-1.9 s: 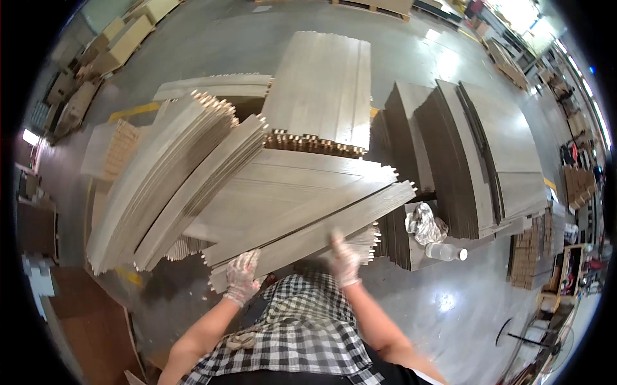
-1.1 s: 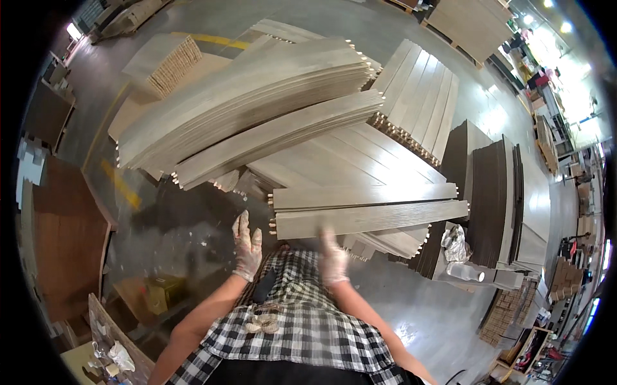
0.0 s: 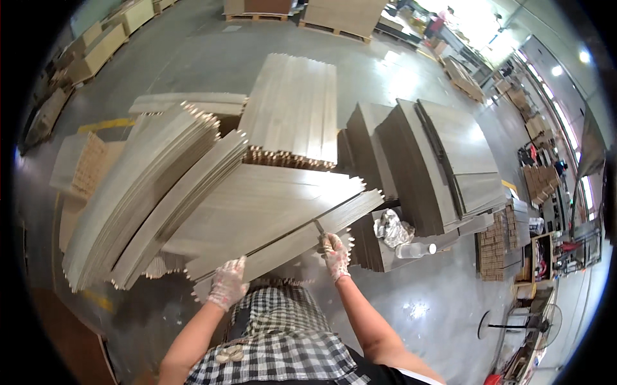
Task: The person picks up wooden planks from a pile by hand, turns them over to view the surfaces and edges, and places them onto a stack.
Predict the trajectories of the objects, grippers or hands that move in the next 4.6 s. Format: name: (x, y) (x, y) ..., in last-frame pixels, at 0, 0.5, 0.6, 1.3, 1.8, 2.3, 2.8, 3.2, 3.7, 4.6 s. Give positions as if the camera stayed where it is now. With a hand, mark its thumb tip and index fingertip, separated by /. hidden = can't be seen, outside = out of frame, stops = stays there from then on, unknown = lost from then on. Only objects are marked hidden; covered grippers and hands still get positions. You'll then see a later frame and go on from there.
small metal scraper blade: (321, 231) (332, 226) (340, 222) (378, 196) (303, 246) (351, 217) (357, 214) (325, 230) (228, 282) (209, 292)
grey wooden plank with dowel ends: (294, 244) (302, 239) (301, 238) (299, 240) (297, 242) (291, 244) (291, 245) (291, 247) (284, 249) (282, 249)
left hand: (246, 284)/(242, 256) (248, 283)/(251, 259) (249, 284)/(249, 259) (248, 284)/(244, 259) (248, 283)/(244, 257) (250, 281)/(246, 255) (252, 281)/(247, 254) (223, 286)/(205, 265) (205, 289)/(189, 275) (202, 295)/(202, 291)
right hand: (321, 238)/(321, 236) (335, 236)/(335, 235) (339, 237)/(340, 228) (376, 213)/(377, 201) (317, 255)/(318, 234) (347, 234)/(353, 215) (354, 234)/(358, 214) (316, 258)/(317, 235) (261, 291)/(247, 271) (234, 300)/(224, 283)

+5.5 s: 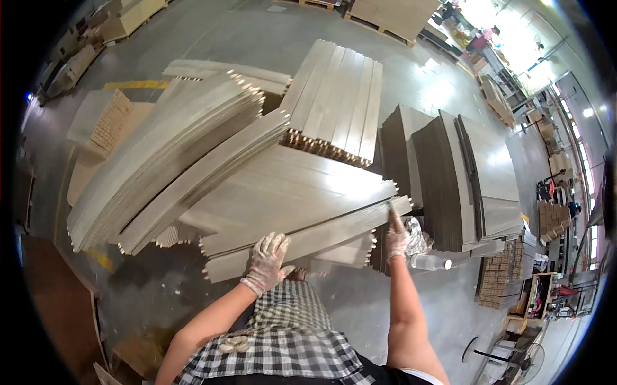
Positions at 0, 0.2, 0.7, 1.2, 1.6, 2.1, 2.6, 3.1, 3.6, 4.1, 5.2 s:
small metal scraper blade: (391, 209) (432, 205) (402, 241) (383, 258) (376, 256) (386, 257) (383, 263) (383, 261) (390, 259) (367, 233) (402, 211)
grey wooden plank with dowel ends: (316, 239) (320, 239) (236, 188) (206, 172) (203, 169) stops
grey wooden plank with dowel ends: (304, 218) (304, 218) (304, 218) (304, 218) (304, 218) (304, 218) (305, 213) (309, 205) (318, 212) (314, 235) (328, 231)
left hand: (291, 268)/(290, 239) (294, 264)/(295, 235) (213, 226)/(203, 195) (195, 200)/(184, 173) (193, 197)/(181, 172) (225, 221)/(218, 201) (270, 236)/(275, 204) (272, 225)/(278, 192) (275, 249)/(270, 218) (277, 264)/(282, 232) (300, 257)/(308, 232)
right hand: (394, 226)/(395, 212) (425, 209)/(428, 203) (403, 243)/(407, 237) (383, 263)/(385, 257) (377, 263)/(378, 256) (383, 265)/(383, 259) (382, 268)/(378, 266) (384, 266)/(380, 264) (391, 264)/(387, 261) (363, 252)/(370, 238) (398, 226)/(405, 213)

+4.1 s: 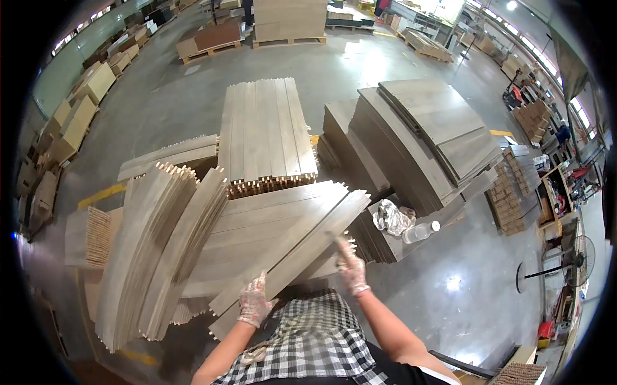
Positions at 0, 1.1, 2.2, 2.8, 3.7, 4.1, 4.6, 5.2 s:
small metal scraper blade: (335, 239) (362, 201) (364, 199) (307, 257) (266, 297) (255, 296) (234, 326) (241, 312)
grey wooden plank with dowel ends: (294, 262) (304, 252) (301, 259) (297, 262) (284, 273) (281, 277) stops
left hand: (273, 301)/(262, 273) (288, 287)/(282, 263) (293, 285)/(290, 262) (294, 286)/(278, 260) (222, 332)/(212, 321) (219, 330)/(216, 320) (218, 330)/(218, 320) (224, 318)/(210, 305)
right hand: (341, 257)/(340, 242) (365, 217)/(365, 202) (364, 217)/(361, 200) (330, 261)/(322, 243) (277, 311)/(263, 297) (263, 318)/(248, 304) (259, 331)/(236, 321) (267, 324)/(246, 313)

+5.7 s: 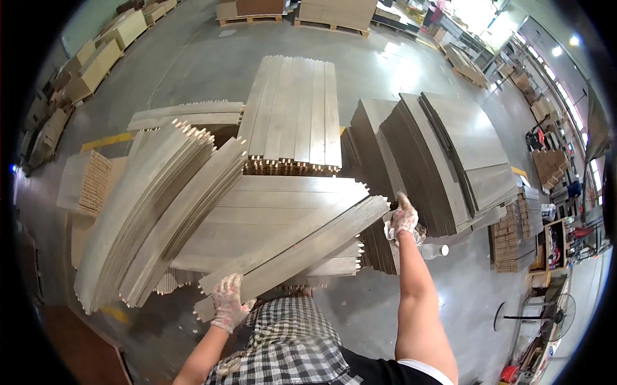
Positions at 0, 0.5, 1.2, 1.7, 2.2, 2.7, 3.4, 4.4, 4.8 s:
small metal scraper blade: (399, 197) (395, 192) (380, 209) (301, 264) (389, 207) (389, 207) (267, 282) (317, 239) (399, 202)
grey wooden plank with dowel ends: (297, 257) (307, 249) (301, 253) (304, 255) (307, 253) (303, 253) stops
left hand: (251, 301)/(239, 277) (245, 299)/(248, 287) (261, 295)/(254, 270) (263, 295)/(257, 269) (246, 307)/(230, 280) (226, 316)/(208, 293) (221, 317)/(201, 295) (254, 297)/(241, 275) (286, 280)/(279, 255)
right hand: (398, 201)/(399, 194) (398, 198)/(395, 195) (380, 227)/(381, 209) (318, 274)/(316, 255) (385, 215)/(389, 206) (389, 214)/(392, 204) (277, 291)/(284, 269) (325, 257)/(324, 241) (403, 210)/(408, 202)

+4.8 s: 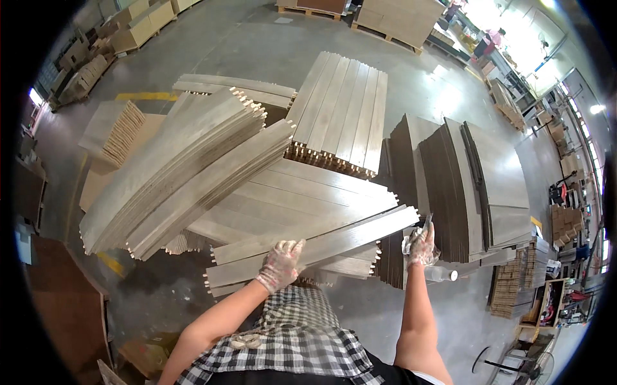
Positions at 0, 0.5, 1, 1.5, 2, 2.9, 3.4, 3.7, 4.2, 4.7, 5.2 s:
small metal scraper blade: (428, 222) (404, 243) (310, 252) (418, 214) (352, 240) (279, 275) (345, 260) (351, 251) (358, 234) (365, 239) (384, 239)
grey wooden plank with dowel ends: (323, 246) (221, 183) (209, 173) stops
grey wooden plank with dowel ends: hidden (320, 253) (323, 248) (320, 251) (317, 251) (322, 247) (319, 244) (327, 243) (329, 236) (339, 235) (326, 245)
left hand: (306, 267)/(307, 241) (201, 217)/(196, 197) (271, 276)/(272, 247) (263, 281)/(270, 254) (235, 271)/(222, 252) (251, 280)/(239, 255) (266, 271)/(272, 246) (274, 282)/(285, 269) (284, 285)/(286, 255) (293, 285)/(297, 259) (279, 271)/(292, 245)
right hand: (430, 231)/(436, 225) (402, 250)/(405, 240) (325, 276)/(324, 254) (416, 232)/(423, 217) (346, 263)/(350, 244) (289, 292)/(287, 277) (347, 273)/(345, 265) (355, 254)/(348, 251) (358, 243)/(349, 237) (363, 249)/(360, 242) (383, 256)/(386, 244)

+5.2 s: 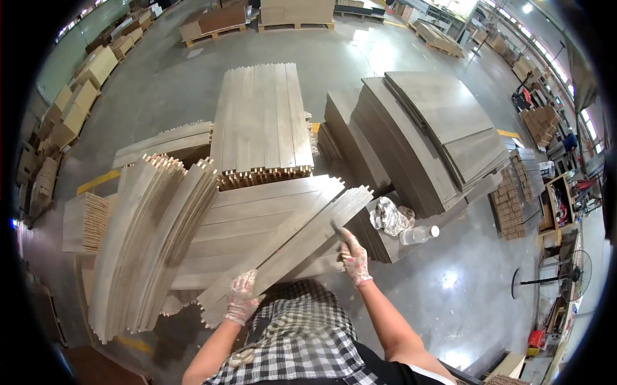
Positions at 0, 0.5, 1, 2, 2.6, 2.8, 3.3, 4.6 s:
small metal scraper blade: (336, 228) (341, 207) (380, 185) (314, 240) (231, 309) (240, 297) (266, 273) (346, 205)
grey wooden plank with dowel ends: (292, 255) (295, 253) (298, 249) (289, 258) (274, 269) (269, 272) (272, 265) (305, 242)
left hand: (256, 298)/(254, 272) (257, 302)/(251, 276) (257, 301)/(248, 276) (229, 306)/(218, 288) (214, 312)/(213, 306) (212, 313)/(212, 306) (213, 303)/(211, 295) (295, 269)/(305, 240)
right hand: (343, 244)/(340, 232) (355, 220)/(351, 201) (377, 205)/(374, 186) (310, 267)/(305, 248) (256, 312)/(244, 300) (255, 314)/(239, 297) (282, 290)/(269, 273) (359, 219)/(352, 199)

